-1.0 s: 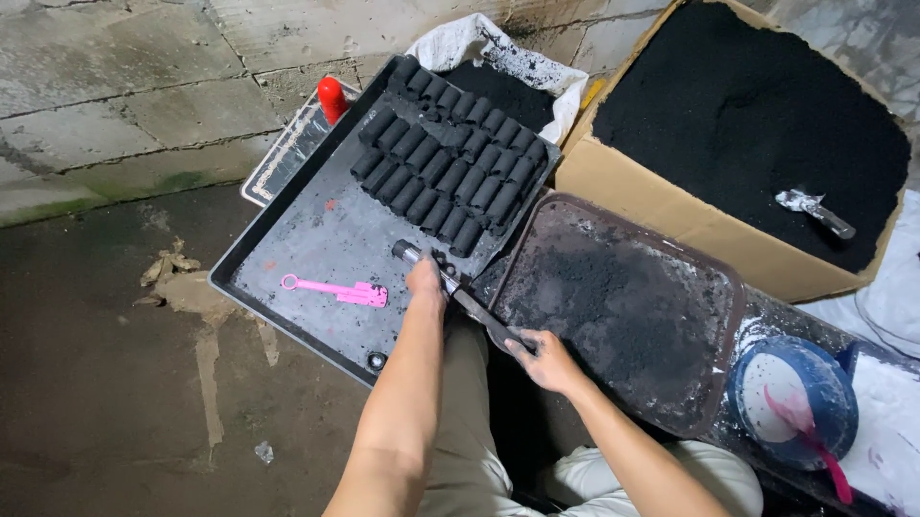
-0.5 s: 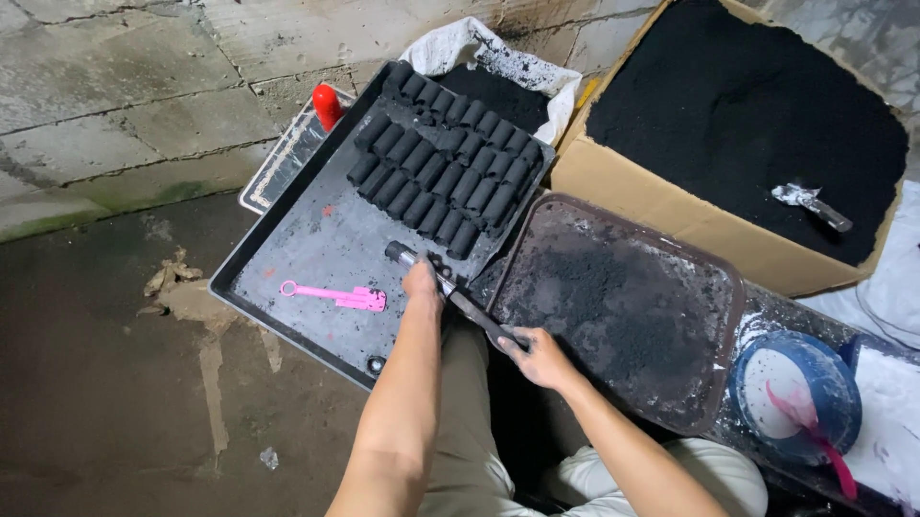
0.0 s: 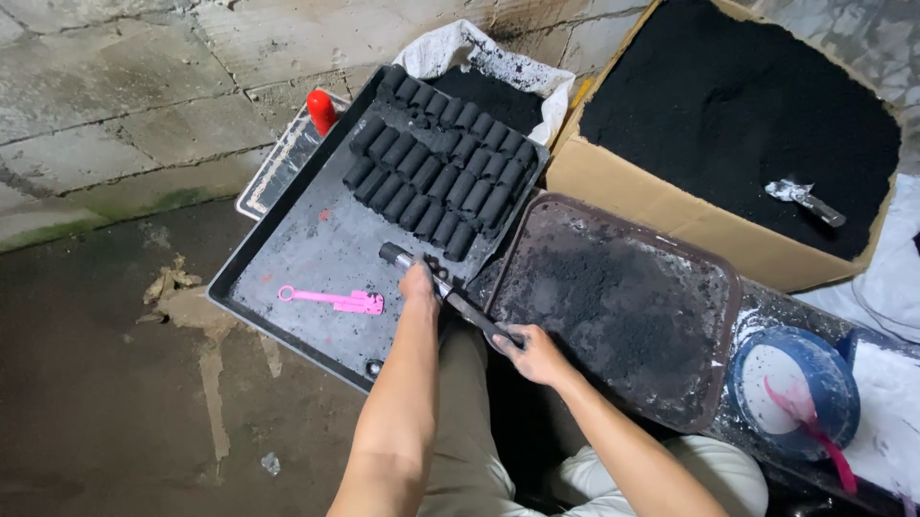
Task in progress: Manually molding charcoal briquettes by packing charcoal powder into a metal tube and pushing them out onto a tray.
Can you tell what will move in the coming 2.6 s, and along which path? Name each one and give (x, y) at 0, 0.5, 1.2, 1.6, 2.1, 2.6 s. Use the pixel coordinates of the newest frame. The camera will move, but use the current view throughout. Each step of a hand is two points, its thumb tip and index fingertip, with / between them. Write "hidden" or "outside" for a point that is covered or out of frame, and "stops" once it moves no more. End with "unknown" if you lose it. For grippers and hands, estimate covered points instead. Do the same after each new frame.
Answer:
silver metal tube mold: (427, 277) (428, 274) (429, 276) (431, 277) (449, 265) (531, 277)
dark plunger rod: (482, 320) (482, 316) (475, 312) (483, 319) (574, 351) (681, 321)
left hand: (428, 263)/(440, 269) (430, 260)/(440, 268) (434, 260)/(442, 269) (434, 258)/(441, 269) (456, 242)/(450, 257) (544, 285)/(520, 272)
right hand: (495, 336)/(495, 335) (496, 333)/(498, 328) (478, 323)/(479, 318) (498, 333)/(498, 325) (606, 391)/(603, 377) (672, 363)/(683, 358)

